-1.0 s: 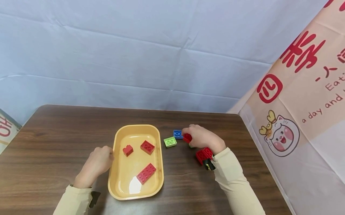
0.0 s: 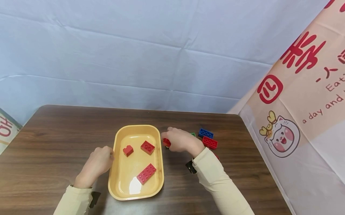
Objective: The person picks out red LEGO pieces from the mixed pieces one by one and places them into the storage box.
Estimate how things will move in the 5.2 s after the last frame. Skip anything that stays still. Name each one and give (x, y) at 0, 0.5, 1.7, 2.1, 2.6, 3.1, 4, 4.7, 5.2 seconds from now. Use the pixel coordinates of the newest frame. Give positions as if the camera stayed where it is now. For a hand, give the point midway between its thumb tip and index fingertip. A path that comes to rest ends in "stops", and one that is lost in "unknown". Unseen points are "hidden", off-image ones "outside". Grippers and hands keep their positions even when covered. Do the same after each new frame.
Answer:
small red LEGO brick: (167, 142) (158, 146) (145, 152) stops
right hand: (171, 146) (161, 150) (153, 156) (155, 155) (159, 152) (167, 150) (194, 152) (204, 157) (204, 158)

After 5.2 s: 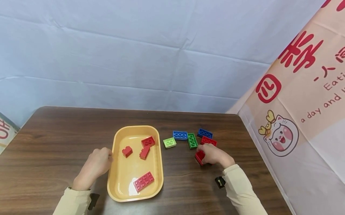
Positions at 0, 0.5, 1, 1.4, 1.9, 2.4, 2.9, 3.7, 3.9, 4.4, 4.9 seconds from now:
small red LEGO brick: (200, 158) (198, 157) (197, 157) (198, 157) (199, 155) (200, 145) (201, 140) (199, 137) (198, 137) (192, 137) (181, 135)
right hand: (203, 158) (201, 159) (201, 159) (202, 159) (202, 156) (203, 147) (204, 143) (202, 139) (201, 140) (195, 140) (184, 138)

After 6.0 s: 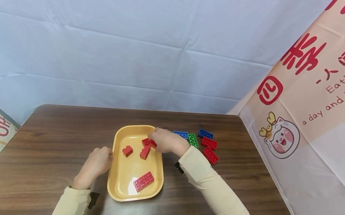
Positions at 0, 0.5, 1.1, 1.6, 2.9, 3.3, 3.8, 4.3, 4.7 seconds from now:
small red LEGO brick: (153, 143) (150, 161) stops
right hand: (157, 147) (154, 151) (158, 150) (167, 147) (198, 146) (205, 148) (210, 151) (211, 154) (211, 154)

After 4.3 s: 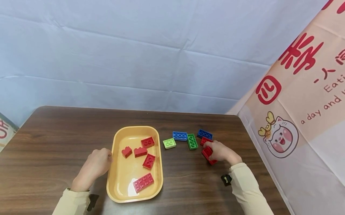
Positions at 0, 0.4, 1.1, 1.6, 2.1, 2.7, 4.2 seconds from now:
long red LEGO brick: (209, 156) (208, 155) (207, 154) (207, 155) (206, 155) (208, 153) (216, 140)
right hand: (210, 154) (211, 154) (210, 156) (210, 157) (210, 157) (210, 154) (216, 143)

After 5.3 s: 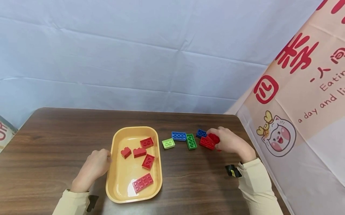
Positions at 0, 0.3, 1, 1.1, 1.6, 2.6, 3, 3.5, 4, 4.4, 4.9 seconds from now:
long red LEGO brick: (214, 139) (211, 139) (199, 141) (197, 141) (190, 142) (171, 145) (164, 147) (155, 152) (149, 153) (145, 155) (138, 171)
right hand: (215, 141) (212, 141) (201, 144) (200, 144) (193, 144) (175, 148) (167, 150) (159, 155) (153, 156) (150, 158) (149, 157)

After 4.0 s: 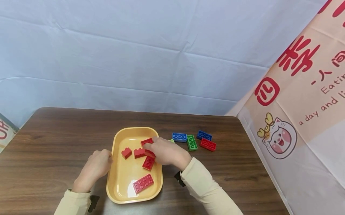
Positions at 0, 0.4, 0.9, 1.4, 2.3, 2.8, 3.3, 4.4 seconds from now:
long red LEGO brick: (150, 154) (146, 155) (139, 172) stops
right hand: (154, 157) (150, 159) (149, 158) (152, 158) (168, 151) (182, 148) (197, 145) (210, 143)

